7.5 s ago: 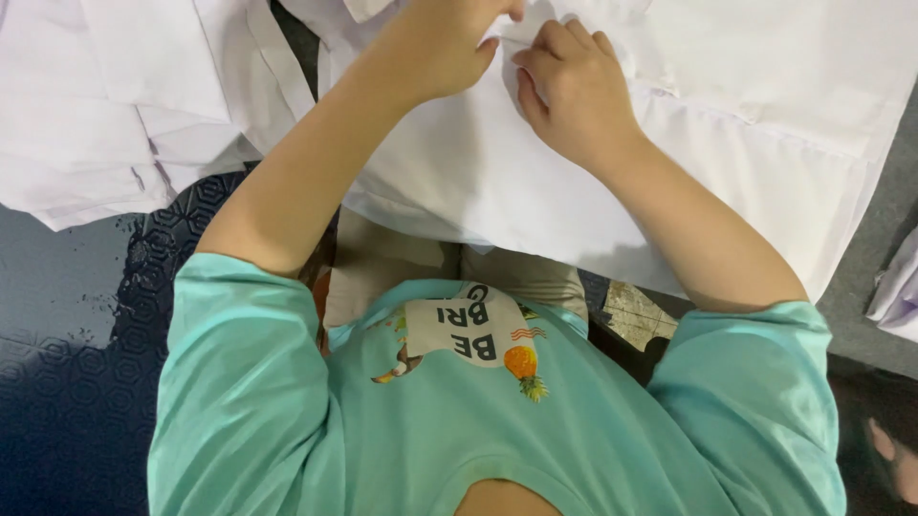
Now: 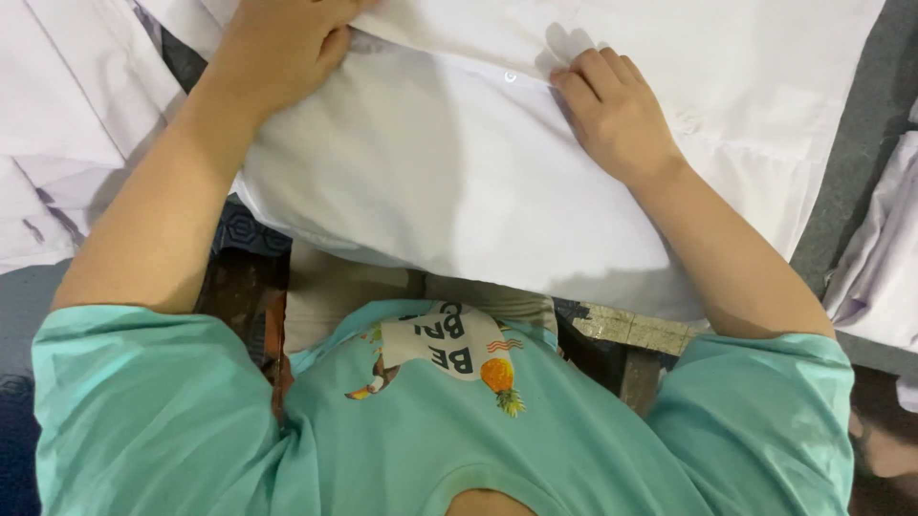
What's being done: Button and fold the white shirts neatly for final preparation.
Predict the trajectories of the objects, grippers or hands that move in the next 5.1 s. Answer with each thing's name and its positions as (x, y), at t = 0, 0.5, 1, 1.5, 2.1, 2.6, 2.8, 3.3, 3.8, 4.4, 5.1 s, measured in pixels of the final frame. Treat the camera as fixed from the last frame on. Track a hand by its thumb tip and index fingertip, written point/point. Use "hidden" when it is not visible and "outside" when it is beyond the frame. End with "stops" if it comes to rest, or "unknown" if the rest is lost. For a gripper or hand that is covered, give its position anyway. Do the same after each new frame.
white uniform shirt with pocket badge: (524, 107) (517, 98) (499, 89) (483, 85) (473, 82) (483, 76) (490, 76) (577, 56) (574, 46) (580, 48) (582, 51)
right hand: (568, 79)/(562, 77) (587, 83)/(585, 81) (634, 100)/(646, 93) (729, 115)/(713, 99) (742, 118)/(713, 95) (645, 118)/(627, 94) (523, 120)/(512, 108) (559, 60)/(569, 46) (566, 52)/(551, 52) (573, 47)/(581, 52) (582, 36)/(583, 52)

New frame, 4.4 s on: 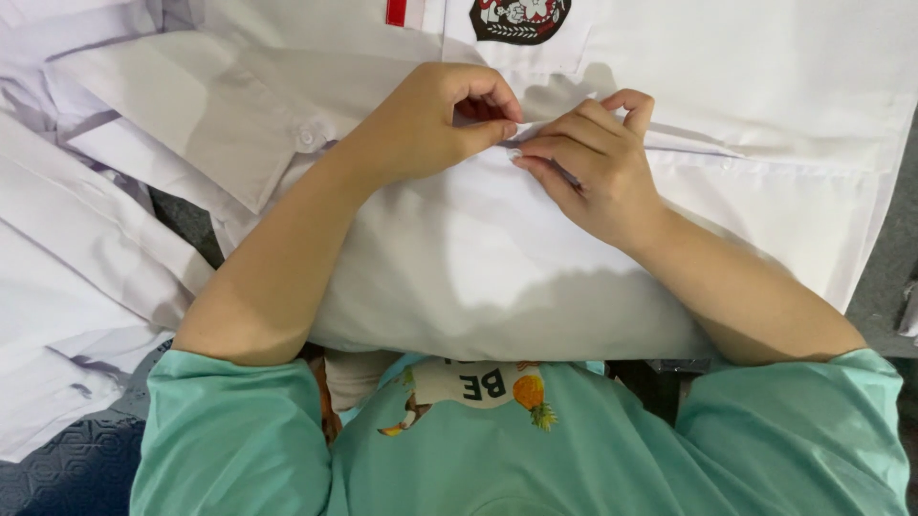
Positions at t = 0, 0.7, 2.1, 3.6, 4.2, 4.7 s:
left hand: (509, 127)/(515, 131) (516, 132)/(515, 140) (513, 164)/(525, 153) (495, 147)/(493, 153) (499, 146)/(487, 152) (506, 143)/(506, 127)
right hand: (515, 152)/(525, 153) (519, 142)/(528, 152) (525, 133)/(535, 147) (529, 131)/(544, 152) (541, 127)/(548, 150) (531, 124)/(541, 145)

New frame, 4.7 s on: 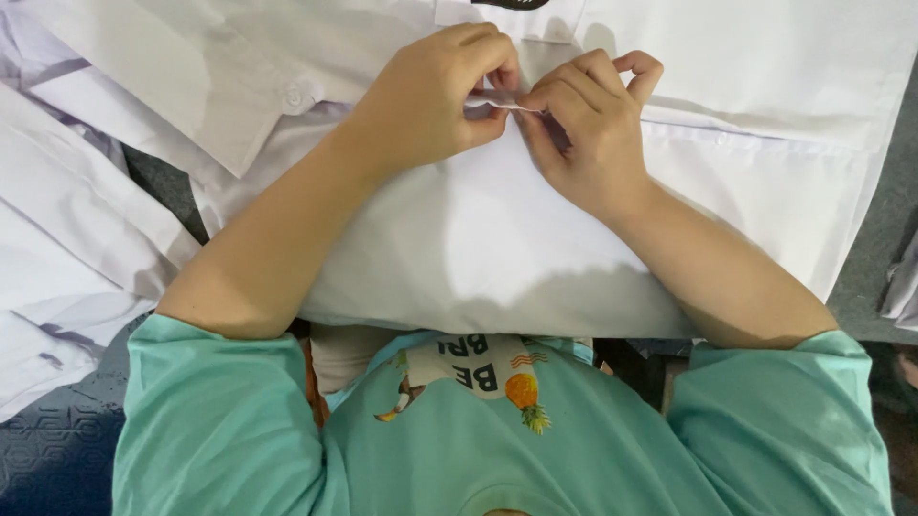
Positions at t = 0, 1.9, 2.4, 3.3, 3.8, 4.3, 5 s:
white uniform shirt with pocket badge: (519, 123) (506, 122) (505, 129) (509, 128) (514, 122) (487, 107) (446, 136)
left hand: (496, 115)/(497, 97) (289, 57)/(251, 31) (328, 134)/(322, 106) unknown
right hand: (521, 95)/(531, 117) (576, 130)/(569, 129) (514, 120)/(508, 62) (604, 29)/outside unknown

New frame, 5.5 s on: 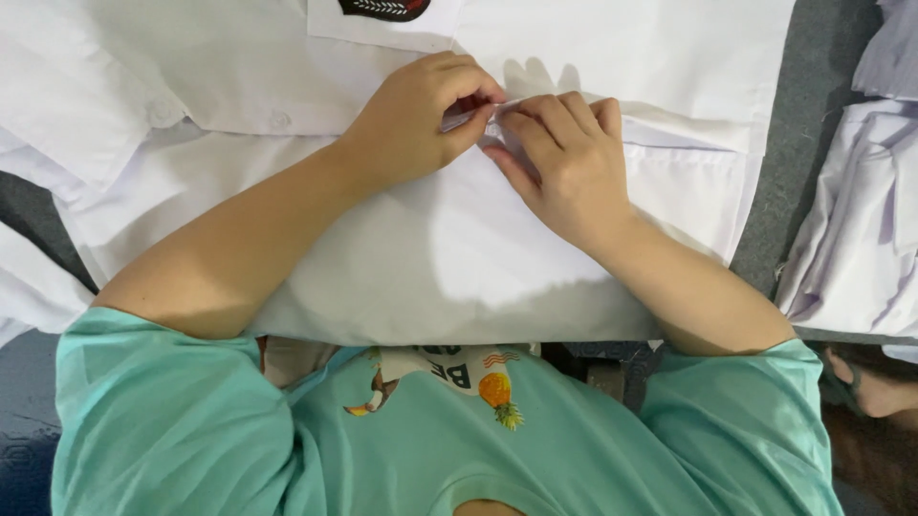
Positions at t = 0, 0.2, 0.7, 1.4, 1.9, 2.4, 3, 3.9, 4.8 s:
left hand: (488, 112)/(497, 109) (483, 118)/(497, 113) (488, 119)/(487, 117) (490, 120)/(494, 121) (489, 111)/(499, 117) (490, 108)/(494, 117) (490, 106)/(496, 115) (489, 131)/(491, 127) (484, 134)/(477, 141)
right hand: (489, 139)/(500, 123) (492, 134)/(504, 126) (501, 134)/(498, 140) (502, 133)/(506, 134) (502, 122)/(513, 128) (498, 122)/(511, 130) (498, 118)/(503, 128) (508, 118)/(515, 130) (523, 118)/(522, 132)

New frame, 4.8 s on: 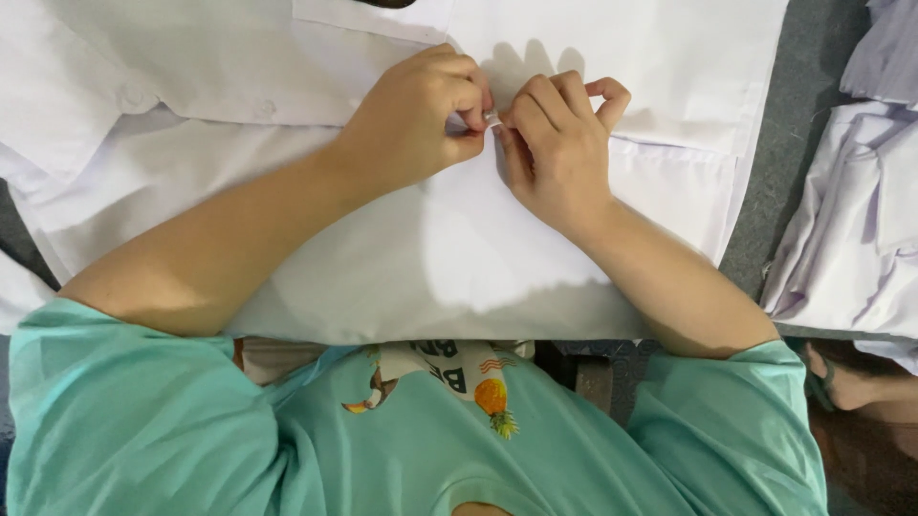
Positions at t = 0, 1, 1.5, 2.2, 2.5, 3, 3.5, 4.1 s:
left hand: (476, 131)/(469, 138) (484, 128)/(479, 121) (481, 120)/(480, 125) (466, 129)/(492, 128) (493, 143)/(525, 95) (492, 136)/(539, 105) (491, 135)/(532, 99) unknown
right hand: (516, 116)/(515, 130) (524, 112)/(505, 120) (520, 127)/(517, 131) (650, 148)/(647, 140) (602, 138)/(617, 121) (589, 134)/(610, 130) (592, 124)/(621, 127) (584, 131)/(622, 126)

